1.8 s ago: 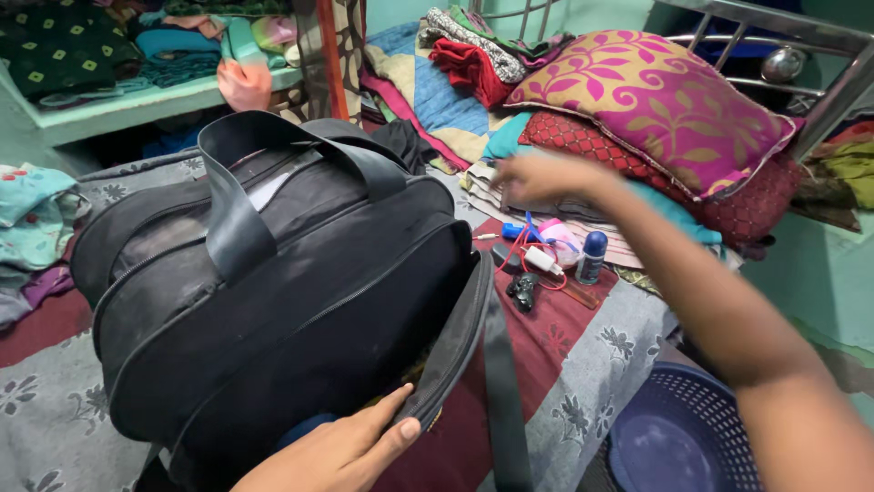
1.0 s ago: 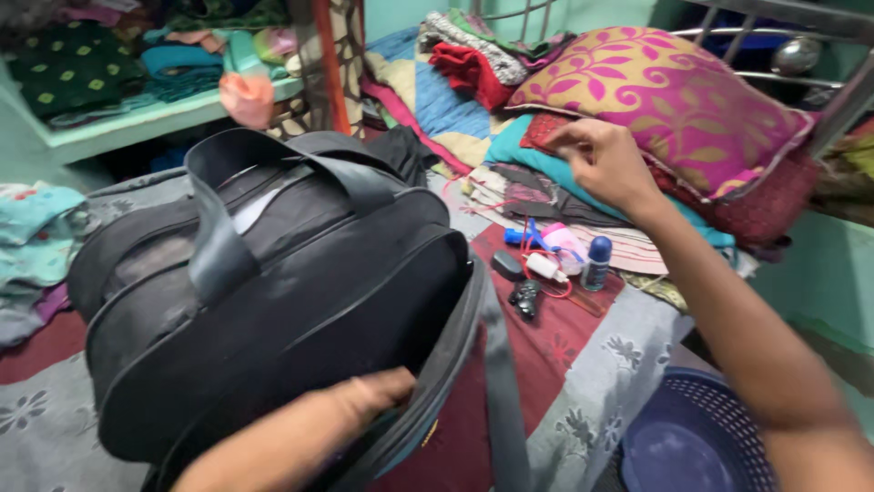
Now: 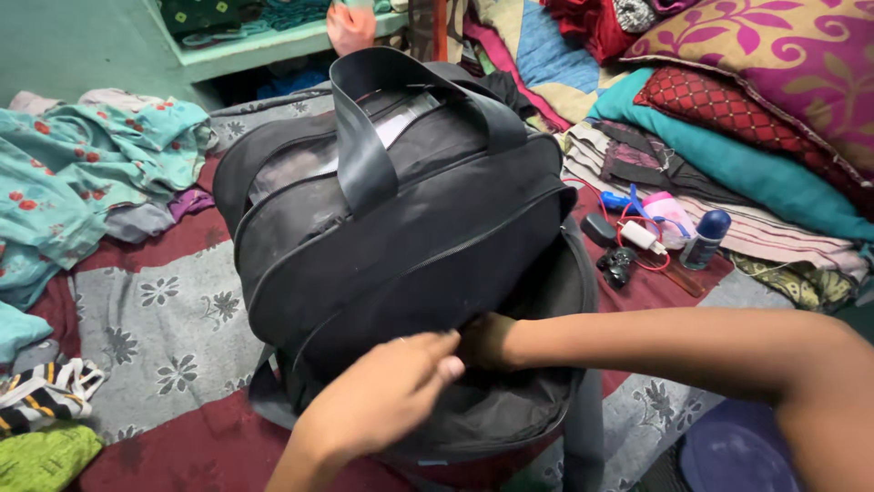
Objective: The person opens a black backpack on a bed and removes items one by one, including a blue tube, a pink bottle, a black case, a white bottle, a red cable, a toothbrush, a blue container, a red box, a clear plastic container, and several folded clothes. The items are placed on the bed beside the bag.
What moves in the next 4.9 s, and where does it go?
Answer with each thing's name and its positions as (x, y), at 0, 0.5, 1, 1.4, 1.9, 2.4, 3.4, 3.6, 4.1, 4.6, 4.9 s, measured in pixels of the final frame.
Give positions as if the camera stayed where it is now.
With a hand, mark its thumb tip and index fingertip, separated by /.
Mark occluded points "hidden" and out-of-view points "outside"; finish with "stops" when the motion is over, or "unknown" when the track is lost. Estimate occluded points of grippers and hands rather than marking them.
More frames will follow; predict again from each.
black bag: (410, 260) (403, 237) (403, 237) (403, 237) (403, 237) (401, 263) (393, 235) (393, 235) (408, 237) (393, 257) (390, 269)
yellow and purple toothbrush: (461, 322) (479, 296) (660, 241) stops
orange and blue toothbrush: (457, 341) (468, 325) (486, 335) (503, 226) (684, 246) stops
round blue container: (409, 369) (409, 369) (409, 369) (409, 369) (409, 369) (395, 384) (673, 167) (656, 201) (631, 208) stops
left hand: (456, 364)/(454, 338) (462, 356)/(444, 322) (474, 349)/(472, 354) (550, 239)/(544, 190) (454, 343)/(460, 291) (499, 457)/(502, 401) (484, 316)/(485, 292) (506, 309)/(494, 298) (570, 405)/(530, 360) (562, 441)/(528, 377) (563, 446)/(524, 377)
right hand: (461, 366)/(447, 354) (506, 306)/(485, 295) (651, 181)/(637, 148) (603, 230)/(556, 203) (623, 180)/(595, 162) (441, 386)/(372, 369) (691, 155)/(683, 134) (672, 194)/(678, 178) (634, 168)/(613, 150) (478, 355)/(469, 345) (484, 356)/(484, 353)

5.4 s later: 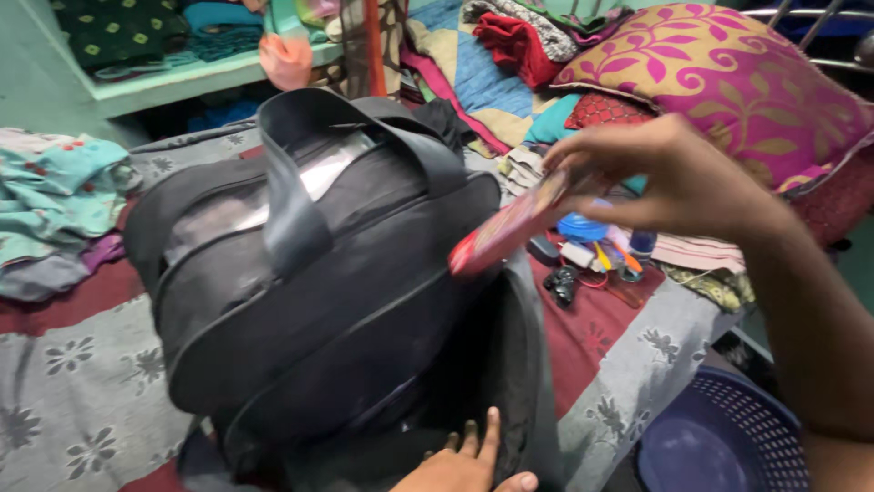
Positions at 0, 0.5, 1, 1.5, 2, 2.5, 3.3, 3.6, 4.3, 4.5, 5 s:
black bag: (328, 301) (320, 291) (330, 305) (341, 310) (333, 329) (344, 329) (371, 326) (362, 326) (372, 320) (369, 322) (370, 334)
long red box: (516, 223) (574, 206) (545, 209) stops
clear plastic container: (324, 174) (324, 174) (324, 174) (324, 174) (324, 174) (324, 174) (324, 174) (324, 174) (324, 174) (316, 250) (317, 240)
left hand: (527, 480)/(487, 411) (514, 480)/(483, 414) (527, 479)/(482, 410) (517, 490)/(471, 420) outside/(272, 465) (277, 301)/(240, 257) (455, 475)/(470, 463) (431, 487)/(434, 448) (388, 418)/(377, 396) (401, 444)/(385, 414) (381, 428)/(374, 396)
right hand: (573, 219)/(547, 172) (574, 182)/(570, 149) (478, 351)/(466, 345) (480, 352)/(479, 346) (332, 479)/(289, 486) (372, 440)/(376, 433) (470, 219)/(425, 205) (400, 254)/(397, 238) (419, 219)/(413, 216) (397, 176)/(410, 190) (404, 197)/(400, 205)

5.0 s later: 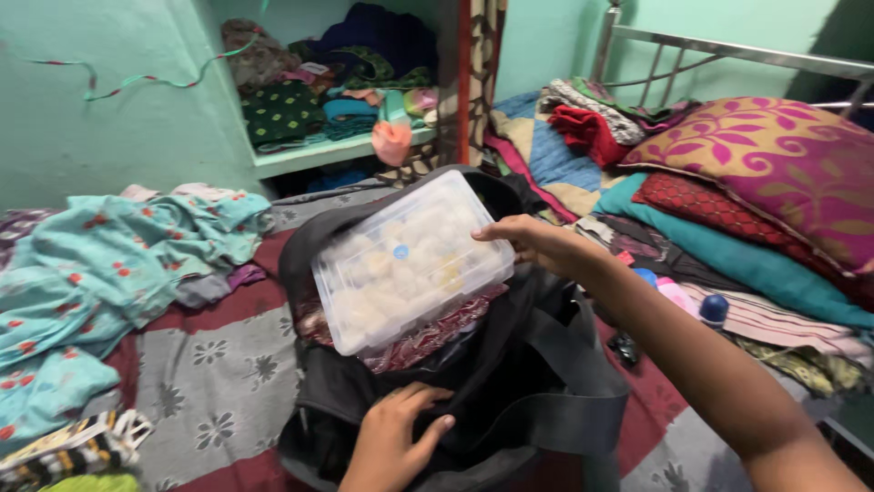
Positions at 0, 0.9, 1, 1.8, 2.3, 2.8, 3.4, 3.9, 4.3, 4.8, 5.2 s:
black bag: (444, 348) (473, 265) (473, 265) (473, 265) (473, 265) (473, 265) (480, 296) (433, 309) (357, 308) (327, 307) (330, 316)
clear plastic container: (412, 262) (759, 232) (760, 241) (828, 132) (848, 119) (851, 121) (829, 105) (829, 105) hidden hidden hidden
left hand: (450, 421)/(446, 395) (669, 369)/(664, 321) (656, 369)/(651, 327) (815, 239)/(834, 173) (772, 251)/(765, 206) (764, 262)/(761, 211) (366, 222)/(354, 175) (266, 295)/(269, 267) (295, 389)/(265, 383) (283, 313)/(278, 297) (222, 443)/(213, 395)
right hand: (483, 234)/(478, 243) (814, 270)/(808, 274) (816, 282)/(820, 289) (828, 155)/outside (791, 172)/(807, 134) (774, 188)/(787, 150) (676, 379)/(673, 339) (501, 327)/(489, 318) (419, 234)/(417, 224) (396, 292)/(374, 289) (337, 398)/(298, 361)

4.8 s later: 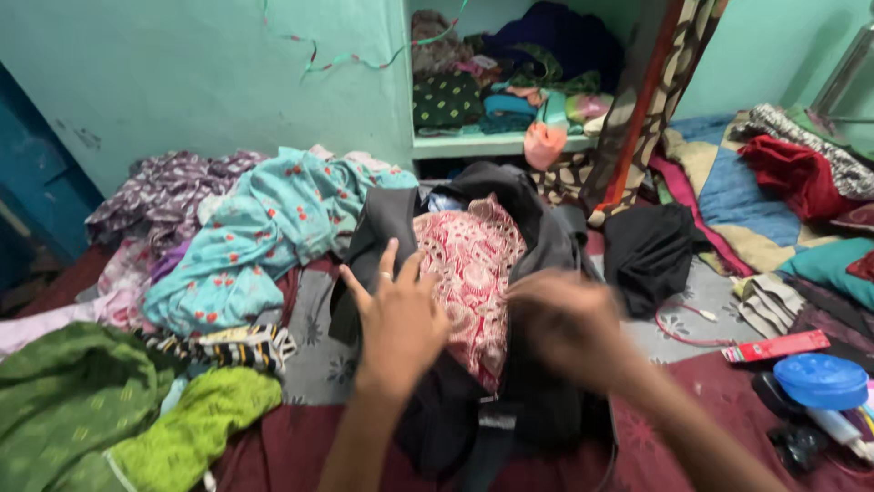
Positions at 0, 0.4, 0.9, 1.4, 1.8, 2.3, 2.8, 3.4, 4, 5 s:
red and white patterned cloth: (467, 280) (467, 280) (467, 280) (425, 303) (435, 273) (273, 185) (180, 481) (203, 427) stops
blue and white folded garment: (444, 204) (444, 204) (444, 204) (444, 204) (444, 204) (444, 204) (444, 204) (444, 204) (460, 221) (523, 185)
left hand: (433, 301)/(431, 285) (355, 395)/(356, 351) (381, 415)/(385, 407) (353, 442)/(366, 436) (356, 418)/(370, 403) (415, 414)/(393, 367) (413, 461)/(363, 419) (469, 309)/(468, 289) (451, 303)/(423, 268) (472, 314)/(441, 270)
right hand: (543, 313)/(523, 304) (457, 394)/(431, 347) (416, 400)/(405, 344) (418, 405)/(380, 354) (456, 312)/(433, 301) (258, 136)/(259, 102) outside (459, 382)/(442, 376) (435, 281)/(447, 225) (507, 212)/(539, 161)

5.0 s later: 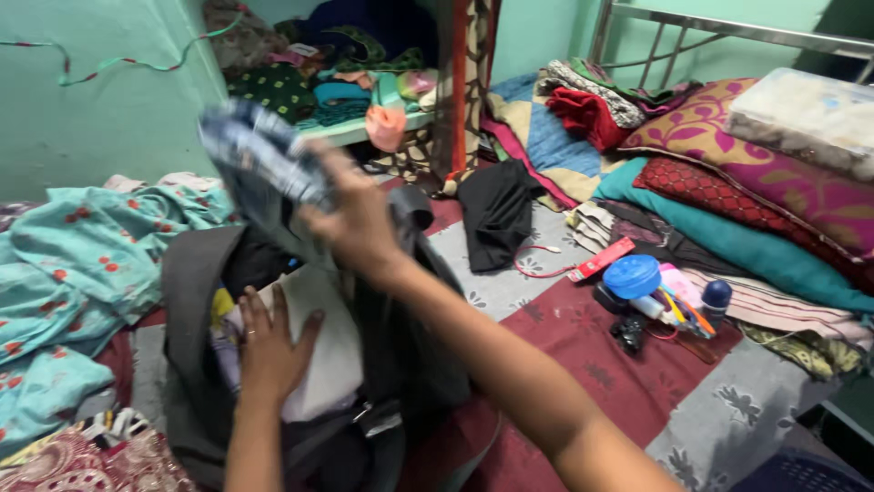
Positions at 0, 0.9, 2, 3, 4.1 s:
blue and white folded garment: (270, 175) (552, 285) (557, 323) stops
cream folded garment: (317, 342) (317, 342) (286, 336) (571, 282) (561, 267)
left hand: (319, 320)/(274, 285) (348, 300)/(340, 268) (321, 345)/(239, 338) (528, 317)/(549, 313) (545, 281)/(503, 271)
right hand: (304, 206)/(314, 146) (546, 347)/(527, 324) (286, 322)/(283, 290) (593, 295)/(596, 278) (602, 288)/(599, 294)

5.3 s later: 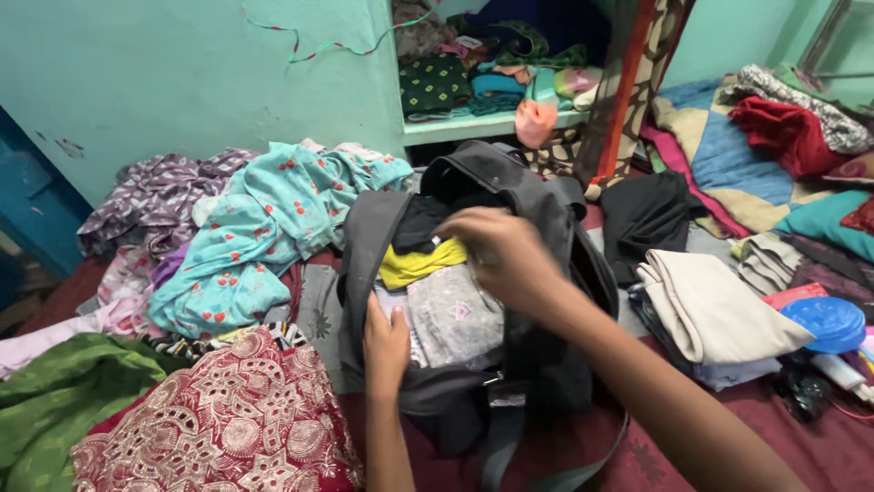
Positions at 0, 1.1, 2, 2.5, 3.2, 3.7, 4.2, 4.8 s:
black bag: (471, 287) (473, 277) (502, 279) (502, 279) (480, 277) (480, 294) (473, 285) (473, 285)
small black folded garment: (421, 225) (421, 224) (700, 299) stops
yellow printed folded shirt: (421, 260) (421, 260) (421, 260) (421, 260) (421, 231) (408, 206) (222, 426) (234, 447)
left hand: (397, 308)/(373, 289) (400, 296)/(371, 281) (430, 295)/(422, 274) (437, 280)/(428, 259) (342, 300)/(337, 250) (343, 299)/(335, 254) (380, 297)/(355, 276) (470, 308)/(421, 276)
right hand: (477, 255)/(453, 239) (416, 249)/(407, 219) (743, 273)/(724, 251) (681, 309)/(669, 287) (397, 276)/(386, 231) (419, 217)/(375, 191) (241, 474)/(178, 435) (492, 327)/(458, 286)

